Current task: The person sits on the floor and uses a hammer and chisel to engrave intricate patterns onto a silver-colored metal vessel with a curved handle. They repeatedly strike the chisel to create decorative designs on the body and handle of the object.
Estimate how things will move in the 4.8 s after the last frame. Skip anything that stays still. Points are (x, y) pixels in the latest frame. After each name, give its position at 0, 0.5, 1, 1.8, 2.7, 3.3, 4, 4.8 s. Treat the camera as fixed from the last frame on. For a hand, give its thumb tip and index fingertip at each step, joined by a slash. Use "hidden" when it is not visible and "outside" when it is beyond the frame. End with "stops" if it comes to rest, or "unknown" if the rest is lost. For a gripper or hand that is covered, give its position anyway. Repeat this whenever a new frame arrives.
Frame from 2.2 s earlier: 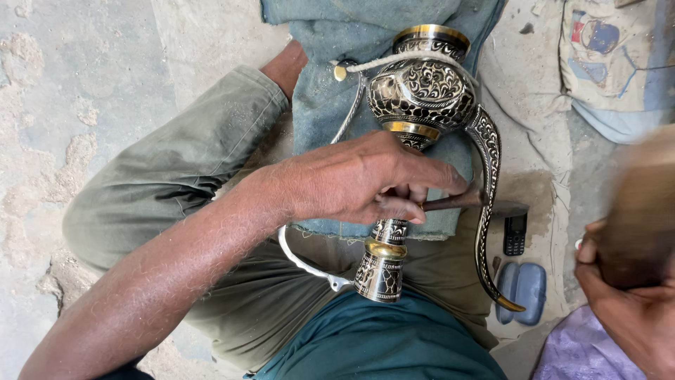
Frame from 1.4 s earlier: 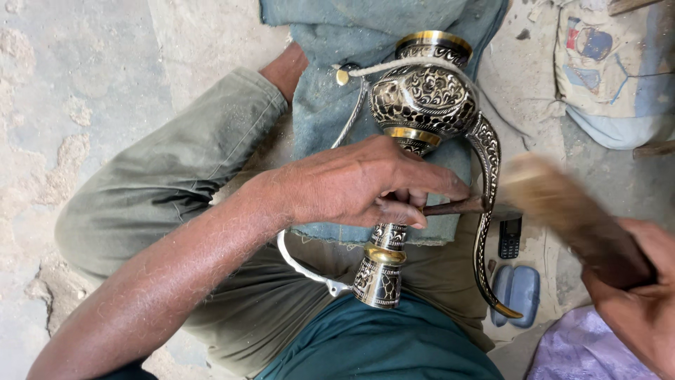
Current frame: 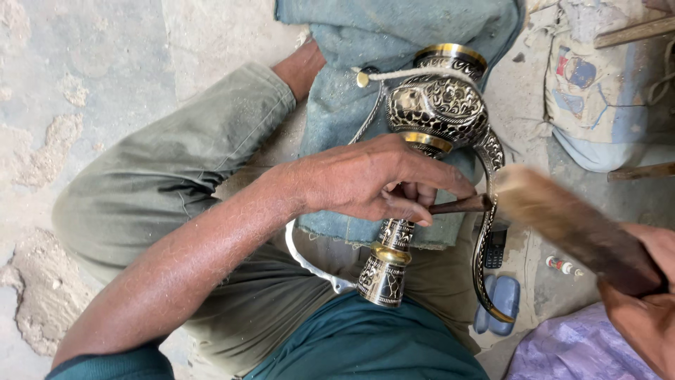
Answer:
small metal chisel: (458, 206) (454, 195) (442, 211) (401, 128) (422, 134) (425, 129) (411, 130) (410, 123)
dark wooden mallet stick: (580, 232) (624, 206) (579, 238) (605, 240) (512, 91) (631, 57) (503, 80) (670, 39)
left hand: (431, 229)/(478, 190) (429, 221)/(476, 178) (430, 229)/(473, 196) (398, 165)/(405, 105) (417, 170)/(427, 116) (417, 168)/(425, 111) (411, 166)/(419, 100) (407, 162)/(411, 105)
right hand: (599, 258)/(617, 239) (612, 256)/(622, 258) (629, 258)/(643, 267) (563, 243)/(589, 215) (572, 156)/(559, 121) (575, 124)/(587, 65) (572, 130)/(568, 106) (600, 75)/(607, 42)

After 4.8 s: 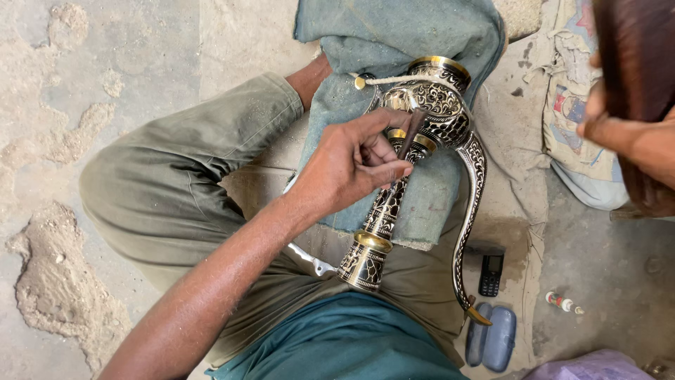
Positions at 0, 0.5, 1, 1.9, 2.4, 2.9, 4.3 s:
small metal chisel: (409, 137) (407, 136) (408, 137) (415, 147) (414, 156) (430, 151) (435, 165)
dark wooden mallet stick: (639, 79) (564, 60) (587, 64) (499, 125) (492, 152) (559, 132) (482, 207)
left hand: (406, 172)/(410, 122) (407, 171)/(413, 121) (406, 172)/(412, 118) (404, 180)/(417, 138) (402, 189)/(426, 143) (415, 178)/(427, 149) (411, 189)/(447, 152)
right hand: (583, 108)/(586, 81) (579, 140)/(580, 103) (571, 148)/(575, 115) (531, 180)/(524, 154) (541, 218)/(540, 191) (526, 197)/(531, 207) (455, 250)/(467, 234)

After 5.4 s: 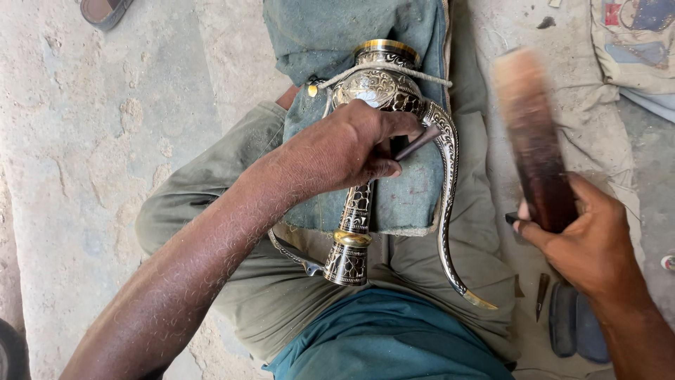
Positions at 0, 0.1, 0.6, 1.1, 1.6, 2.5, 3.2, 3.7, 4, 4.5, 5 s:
small metal chisel: (416, 144) (418, 145) (419, 148) (422, 153) (420, 154) (378, 129) (382, 134) (380, 132) (384, 131) (386, 131) (391, 130)
dark wooden mallet stick: (534, 146) (571, 142) (557, 147) (509, 180) (547, 161) (601, 163) (480, 86) (465, 69) (490, 52) (476, 44) (477, 53)
left hand: (402, 177)/(429, 123) (400, 176)/(425, 125) (400, 179)/(428, 130) (401, 180)/(427, 134) (400, 178)/(434, 134) (378, 165)/(385, 113) (379, 166)/(383, 116) (378, 165)/(380, 113) (380, 166)/(385, 114) stops
right hand: (519, 227)/(529, 195) (523, 213)/(536, 186) (525, 232)/(529, 201) (519, 239)/(525, 217) (523, 226)/(533, 195) (540, 227)/(557, 195) (546, 158)/(538, 131) (518, 146)/(513, 111) (497, 121)/(509, 84) (482, 119)/(495, 83) (517, 144)/(525, 114)

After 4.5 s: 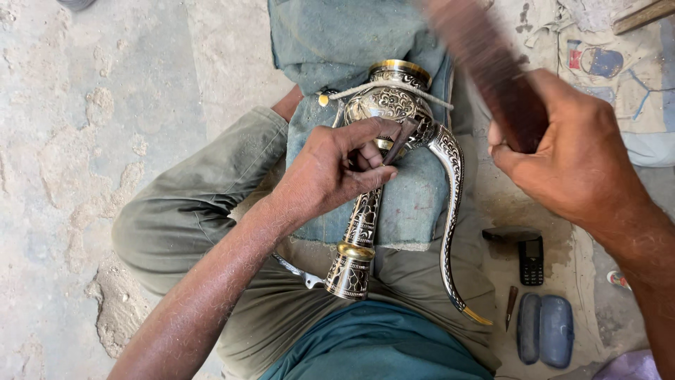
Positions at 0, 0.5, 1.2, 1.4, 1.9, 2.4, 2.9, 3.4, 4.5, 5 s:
small metal chisel: (399, 141) (403, 140) (403, 140) (407, 141) (405, 135) (403, 147) (406, 148) (376, 141) (428, 188) (441, 186)
dark wooden mallet stick: (491, 69) (479, 76) (600, 128) (580, 123) (615, 149) (502, 140) (528, 148) (605, 74) (604, 239) (542, 214)
left hand: (392, 174)/(401, 122) (390, 176)/(403, 125) (392, 172)/(395, 140) (393, 172)/(403, 134) (395, 170)/(399, 133) (394, 177)/(404, 132) (391, 178)/(400, 141) (381, 176)/(379, 129) (404, 212)/(441, 178) (406, 205)/(411, 190)
right hand: (492, 136)/(505, 105) (511, 160)/(519, 134) (519, 163)/(544, 132) (522, 177)/(536, 151) (533, 198)/(556, 199) (537, 209)/(539, 186) (534, 218)/(554, 198) (563, 147)/(565, 117) (534, 244)/(560, 233) (542, 255)/(545, 224)

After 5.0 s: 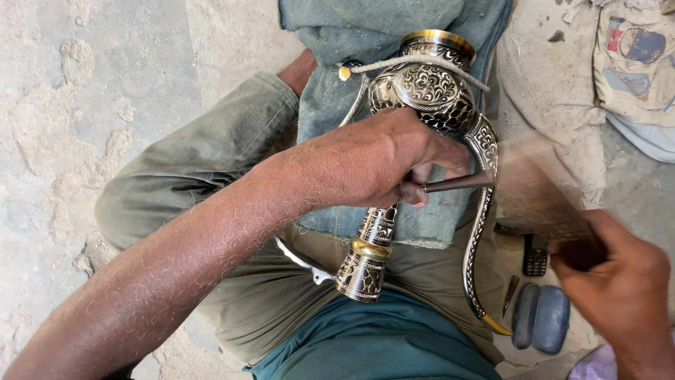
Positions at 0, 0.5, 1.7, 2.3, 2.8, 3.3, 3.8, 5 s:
small metal chisel: (458, 183) (464, 187) (456, 187) (451, 186) (449, 182) (447, 182) (445, 179) (422, 146)
dark wooden mallet stick: (551, 211) (607, 252) (515, 231) (513, 228) (570, 225) (605, 240) (617, 231) (632, 190)
left hand: (417, 201)/(424, 186) (430, 206)/(477, 172) (418, 204)/(463, 176) (416, 204)/(464, 180) (408, 200)/(452, 172) (417, 203)/(465, 169) (407, 198)/(459, 164) (406, 172)/(423, 138)
right hand: (546, 253)/(553, 222) (565, 256)/(618, 225) (490, 283)/(503, 254) (484, 278)/(499, 274) (503, 264)/(514, 259) (522, 250)/(531, 250) (536, 236)/(549, 239) (578, 178)/(618, 151)

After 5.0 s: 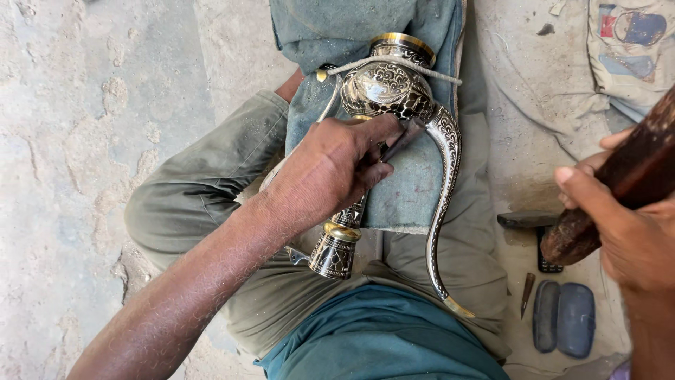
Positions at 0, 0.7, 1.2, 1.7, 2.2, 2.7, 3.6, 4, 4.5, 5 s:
small metal chisel: (400, 142) (370, 144) (373, 152) (379, 146) (382, 148) (387, 149) (363, 144) (356, 161) (359, 157) (363, 150)
dark wooden mallet stick: (628, 174) (640, 151) (450, 133) (460, 111) (513, 91) (481, 120) (647, 140) (598, 85) (474, 63) (430, 117)
left hand: (388, 169)/(399, 135) (378, 171)/(362, 151) (374, 174)/(377, 132) (381, 173)/(384, 136) (382, 175)/(390, 132) (382, 176)/(391, 131) (374, 175)/(361, 145) (373, 185)/(358, 161) (371, 176)/(355, 141) (372, 176)/(361, 138)
right hand: (568, 165)/(610, 135) (575, 191)/(583, 161) (528, 184)/(491, 105) (515, 164)/(503, 105) (517, 172)/(517, 95) (516, 181)/(497, 130) (555, 123)/(560, 83) (537, 147)/(567, 117) (530, 149)/(531, 108) (518, 173)/(516, 145)

